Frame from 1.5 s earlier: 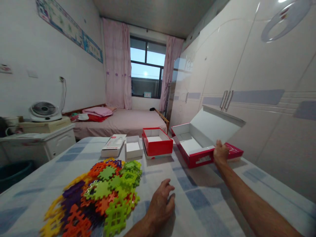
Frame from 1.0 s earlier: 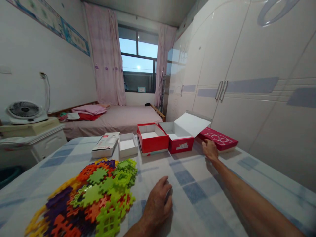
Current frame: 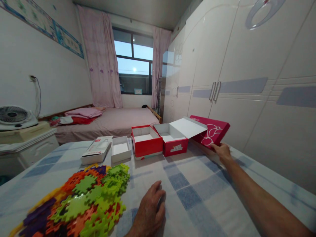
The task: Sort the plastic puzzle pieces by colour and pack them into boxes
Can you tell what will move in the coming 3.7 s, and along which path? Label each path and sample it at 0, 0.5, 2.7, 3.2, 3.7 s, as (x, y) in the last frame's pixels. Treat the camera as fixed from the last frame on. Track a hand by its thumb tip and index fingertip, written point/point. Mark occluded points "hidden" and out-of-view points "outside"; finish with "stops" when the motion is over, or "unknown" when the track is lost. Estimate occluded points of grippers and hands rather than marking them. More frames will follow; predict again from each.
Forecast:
magenta box lid: (209, 131) (185, 137) stops
shallow beige box tray: (206, 148) (212, 143) (185, 163) (132, 152) (123, 141)
bunch of teal puzzle pieces: hidden (207, 142) (176, 175) (118, 193) (99, 198)
left hand: (159, 204)/(166, 194) (159, 205)/(165, 194) (133, 227)/(135, 210) (117, 226)/(115, 225) (126, 208)/(126, 203)
right hand: (210, 144)/(212, 145) (207, 154)/(207, 147) unknown

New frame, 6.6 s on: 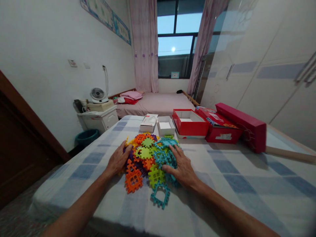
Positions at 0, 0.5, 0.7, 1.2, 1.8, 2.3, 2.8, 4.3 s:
bunch of teal puzzle pieces: (165, 158) (169, 157) (172, 157) (184, 168) (181, 166) (186, 171) (194, 180) (194, 180)
pile of multicoloured puzzle pieces: (147, 159) (150, 160) (153, 163) (154, 161) (157, 164) (160, 168) (165, 169) (175, 173)
left hand: (130, 145)/(127, 141) (147, 141)/(143, 135) (160, 140)/(158, 134) (192, 146)/(192, 140) (152, 138)/(148, 133) (173, 139)/(172, 134) (168, 157)/(170, 145) (161, 230)/(177, 180)
right hand: (164, 165)/(170, 146) (166, 163)/(170, 146) (170, 160)/(175, 143) (192, 146)/(188, 140) (186, 148)/(185, 141) (187, 147)/(185, 141) (198, 149)/(195, 141) (209, 152)/(204, 147)

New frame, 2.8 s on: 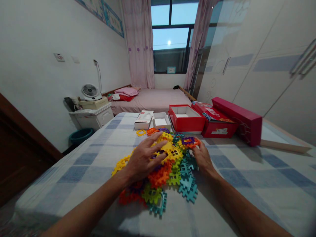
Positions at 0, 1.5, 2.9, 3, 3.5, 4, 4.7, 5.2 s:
pile of multicoloured puzzle pieces: (160, 167) (173, 172) (184, 164) (184, 163) (186, 166) (191, 171) (190, 171) (197, 174)
left hand: (162, 155)/(165, 142) (156, 231)/(172, 179) unknown
right hand: (194, 145)/(192, 137) (205, 148)/(200, 142) (210, 145)/(201, 142) (210, 145)/(201, 143) (212, 144)/(204, 141) (222, 144)/(215, 143) (220, 144)/(213, 143) (223, 143)/(216, 142)

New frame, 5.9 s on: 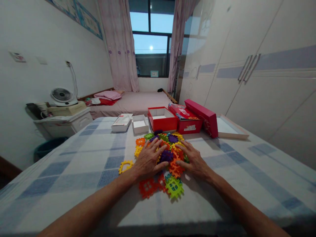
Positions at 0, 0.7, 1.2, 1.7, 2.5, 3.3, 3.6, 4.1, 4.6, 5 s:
bunch of yellow puzzle pieces: hidden hidden hidden hidden hidden (183, 137) (189, 140) (200, 138) (188, 147) (190, 144)
left hand: (167, 163)/(166, 147) (154, 164)/(148, 148) (170, 195)/(171, 160) (142, 148)/(142, 140) (152, 142)/(154, 139) (143, 137)/(146, 141) (143, 137)/(147, 142) stops
right hand: (177, 160)/(177, 146) (191, 156)/(191, 147) (190, 156)/(190, 148) (191, 155)/(191, 148) (192, 154)/(191, 148) (188, 139)/(188, 143) (189, 143)/(190, 145) (200, 136)/(196, 135) (187, 147)/(187, 145) (189, 144)/(188, 143)

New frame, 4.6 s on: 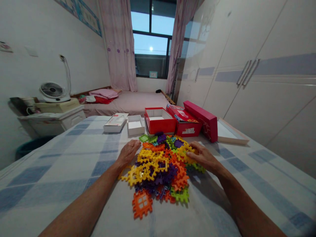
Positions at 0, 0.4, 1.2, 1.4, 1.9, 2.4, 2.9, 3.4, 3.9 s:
bunch of yellow puzzle pieces: (187, 153) (189, 150) (186, 140) (186, 141) (216, 149) (235, 153) (254, 158) stops
bunch of yellow puzzle pieces: hidden hidden hidden hidden (179, 138) (179, 138) (179, 138) (177, 137) (158, 161)
right hand: (186, 152)/(185, 150) (188, 149)/(186, 148) (186, 137)/(186, 137) (185, 139)/(185, 138) (218, 147)/(219, 144) unknown

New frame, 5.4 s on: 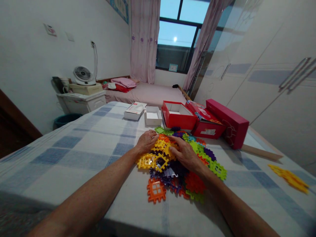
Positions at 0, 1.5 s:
right hand: (171, 148)/(167, 136) (163, 146)/(163, 143)

